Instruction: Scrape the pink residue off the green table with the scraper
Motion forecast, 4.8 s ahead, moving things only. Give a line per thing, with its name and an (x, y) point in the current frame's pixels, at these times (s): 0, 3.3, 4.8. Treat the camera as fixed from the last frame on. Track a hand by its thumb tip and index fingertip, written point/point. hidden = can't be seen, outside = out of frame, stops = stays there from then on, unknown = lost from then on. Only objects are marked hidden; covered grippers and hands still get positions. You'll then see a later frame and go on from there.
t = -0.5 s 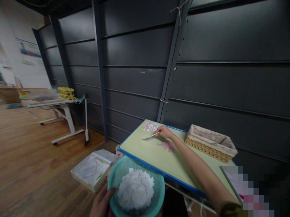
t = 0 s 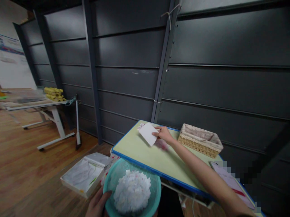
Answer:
right hand: (153, 134)/(152, 130) (154, 127)/(150, 124) (152, 133)/(150, 129)

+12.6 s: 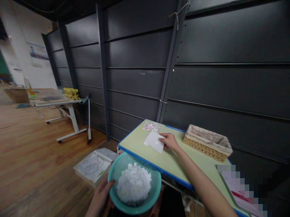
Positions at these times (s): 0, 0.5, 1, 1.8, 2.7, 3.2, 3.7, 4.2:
white plastic scraper card: (155, 142) (150, 145) (158, 134) (160, 139) (160, 138) (161, 138) (159, 137) (165, 137)
right hand: (161, 139)/(158, 135) (156, 142)/(152, 139) (163, 133)/(162, 129) (166, 136)/(163, 134) (166, 136)/(163, 133) (166, 136)/(163, 134) (165, 136)/(162, 133) (171, 135)/(168, 132)

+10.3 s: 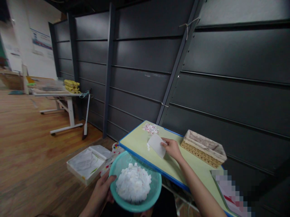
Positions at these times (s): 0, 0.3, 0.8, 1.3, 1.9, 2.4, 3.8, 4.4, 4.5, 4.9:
white plastic scraper card: (157, 145) (158, 144) (155, 144) (152, 145) (149, 151) (161, 134) (157, 132) (159, 132) (159, 132) (156, 131)
right hand: (163, 143)/(159, 139) (163, 142)/(160, 138) (161, 141)/(158, 137) (158, 143)/(155, 140) (154, 147)/(151, 144) (166, 133)/(166, 130) (162, 130)/(159, 127) (163, 130)/(160, 127) (163, 130)/(160, 127) (160, 129)/(157, 126)

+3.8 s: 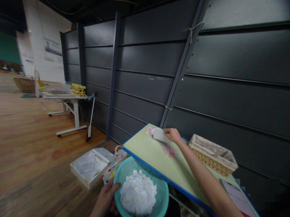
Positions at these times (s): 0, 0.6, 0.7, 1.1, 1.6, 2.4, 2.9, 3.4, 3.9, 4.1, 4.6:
white plastic scraper card: (161, 136) (163, 136) (163, 136) (160, 134) (154, 133) (154, 137) (154, 139) (151, 138) (151, 145) (151, 140) (147, 147)
teal basket of white paper scraps: hidden (141, 189) (141, 190) (140, 189) (140, 189) (140, 189) (140, 188) (139, 188) (138, 184) (137, 185) hidden
right hand: (167, 133)/(163, 130) (168, 134)/(164, 131) (168, 134)/(164, 131) (165, 133)/(161, 130) (159, 132)/(155, 129) (158, 135)/(155, 132) (158, 137)/(156, 136) (155, 136)/(153, 133) (155, 143)/(152, 139) (156, 141)/(153, 136) (155, 150)/(149, 145)

